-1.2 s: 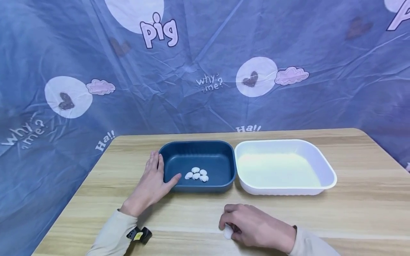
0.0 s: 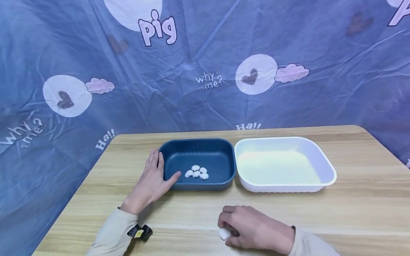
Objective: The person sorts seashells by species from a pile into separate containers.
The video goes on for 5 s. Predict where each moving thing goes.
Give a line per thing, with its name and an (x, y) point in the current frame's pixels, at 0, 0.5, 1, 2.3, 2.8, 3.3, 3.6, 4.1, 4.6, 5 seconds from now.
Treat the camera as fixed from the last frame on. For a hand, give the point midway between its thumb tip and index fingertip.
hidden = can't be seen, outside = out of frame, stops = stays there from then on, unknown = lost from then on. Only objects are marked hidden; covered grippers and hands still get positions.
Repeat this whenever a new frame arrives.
white ridged seashell: (224, 233) (225, 233) (225, 224) (216, 182) (205, 165) (203, 162) stops
right hand: (229, 240) (230, 239) (230, 229) (222, 185) (209, 167) (208, 164) (205, 164) (204, 161) (206, 161) (218, 176)

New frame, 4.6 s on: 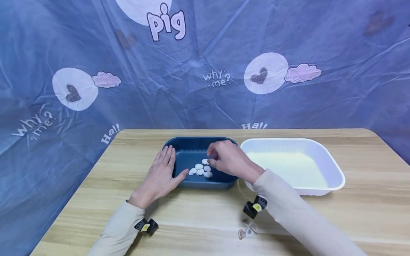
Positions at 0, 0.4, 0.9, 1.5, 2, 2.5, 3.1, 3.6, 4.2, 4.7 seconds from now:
right hand: (211, 161) (224, 177) (241, 204) (258, 226) (256, 230) (258, 237) (260, 236) (260, 236) (257, 220) (256, 230)

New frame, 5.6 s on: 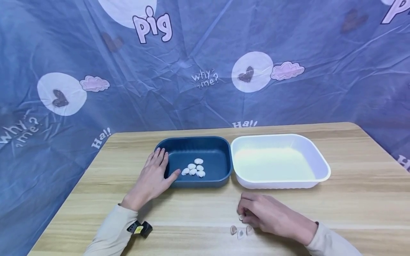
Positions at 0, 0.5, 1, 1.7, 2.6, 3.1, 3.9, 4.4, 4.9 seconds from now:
small brown seashell: (242, 217) (249, 200) (272, 168) (270, 164) stops
right hand: (247, 222) (256, 206) (278, 172) (274, 166) (270, 189) (253, 232) (254, 236) (254, 233) (254, 230)

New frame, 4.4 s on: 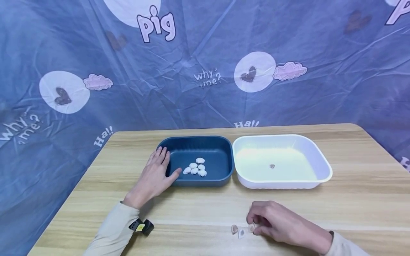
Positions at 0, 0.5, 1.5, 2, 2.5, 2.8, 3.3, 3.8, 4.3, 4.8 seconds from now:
small tan seashell: (252, 228) (251, 225) (286, 171) (284, 162) (279, 164) stops
right hand: (256, 232) (255, 230) (293, 175) (293, 165) (285, 168) (282, 168) (288, 164) (285, 168) (260, 203) (235, 232)

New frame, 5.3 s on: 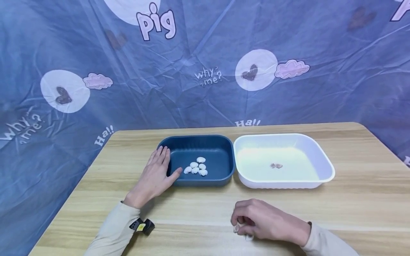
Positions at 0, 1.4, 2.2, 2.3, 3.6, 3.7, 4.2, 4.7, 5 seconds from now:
small brown seashell: (236, 228) (241, 210) (270, 158) (269, 158) (265, 165) stops
right hand: (239, 234) (247, 215) (277, 160) (277, 160) (272, 168) (272, 167) (276, 160) (260, 201) (252, 234)

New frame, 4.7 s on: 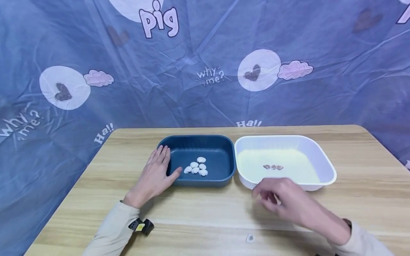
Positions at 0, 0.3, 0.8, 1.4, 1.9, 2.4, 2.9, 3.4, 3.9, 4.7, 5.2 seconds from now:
white seashell with gray center: (250, 238) (250, 238) (250, 237) (248, 233) (249, 233) (252, 225) (251, 223) (250, 221) (259, 203) (280, 168) (270, 170)
right hand: (261, 203) (253, 236) (256, 241) (256, 241) (251, 238) (254, 232) (256, 229) (255, 226) (266, 208) (285, 172) (277, 173)

